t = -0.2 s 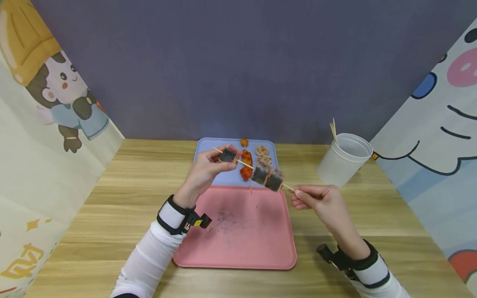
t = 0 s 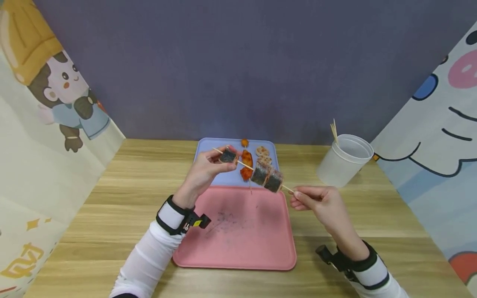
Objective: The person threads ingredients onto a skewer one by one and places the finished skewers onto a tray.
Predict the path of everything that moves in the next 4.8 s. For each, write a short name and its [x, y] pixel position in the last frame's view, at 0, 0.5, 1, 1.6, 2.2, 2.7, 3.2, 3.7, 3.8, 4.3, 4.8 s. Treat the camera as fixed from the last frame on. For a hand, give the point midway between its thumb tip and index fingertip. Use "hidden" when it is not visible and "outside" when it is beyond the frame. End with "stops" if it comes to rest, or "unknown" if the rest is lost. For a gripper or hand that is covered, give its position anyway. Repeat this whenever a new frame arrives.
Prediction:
wooden skewer with sushi rolls: [261, 175] [258, 172] [254, 177] [258, 174] [259, 174] [254, 175] [255, 174] [250, 173] [248, 170] [233, 159] hidden
seaweed-wrapped sushi roll: [229, 156] [228, 155] [221, 156] [225, 153] [227, 155] [239, 165] [242, 164] [239, 158] [238, 155] [227, 144] hidden
left hand: [237, 158] [228, 148] [225, 149] [222, 144] [226, 147] [236, 155] [239, 157] [235, 152] [231, 149] [174, 155] unknown
right hand: [296, 191] [294, 190] [291, 195] [294, 192] [294, 194] [290, 195] [288, 194] [275, 203] [270, 201] [240, 183] unknown

